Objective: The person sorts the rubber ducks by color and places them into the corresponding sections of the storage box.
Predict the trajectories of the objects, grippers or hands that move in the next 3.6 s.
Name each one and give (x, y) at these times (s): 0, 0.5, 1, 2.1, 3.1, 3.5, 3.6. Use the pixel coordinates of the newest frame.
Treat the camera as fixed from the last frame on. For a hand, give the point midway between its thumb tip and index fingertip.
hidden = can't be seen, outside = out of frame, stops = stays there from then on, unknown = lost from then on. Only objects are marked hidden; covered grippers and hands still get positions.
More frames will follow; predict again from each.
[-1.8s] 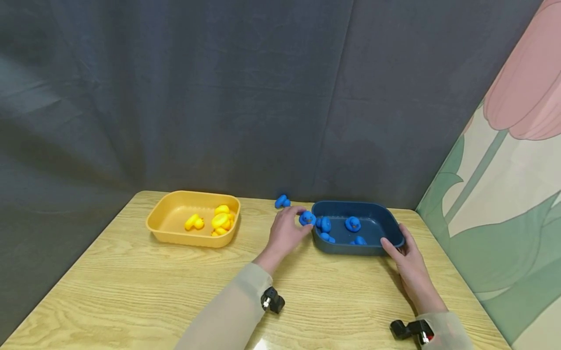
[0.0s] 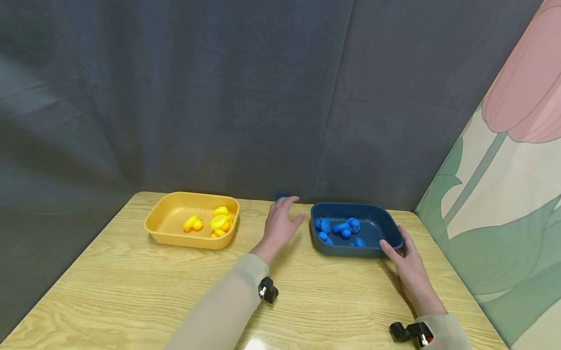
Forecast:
blue rubber duck: (280, 198) (283, 203) (283, 203) (292, 213) (302, 208) (318, 214) (322, 217)
left hand: (308, 206) (293, 202) (288, 202) (299, 211) (305, 210) (321, 214) (325, 217)

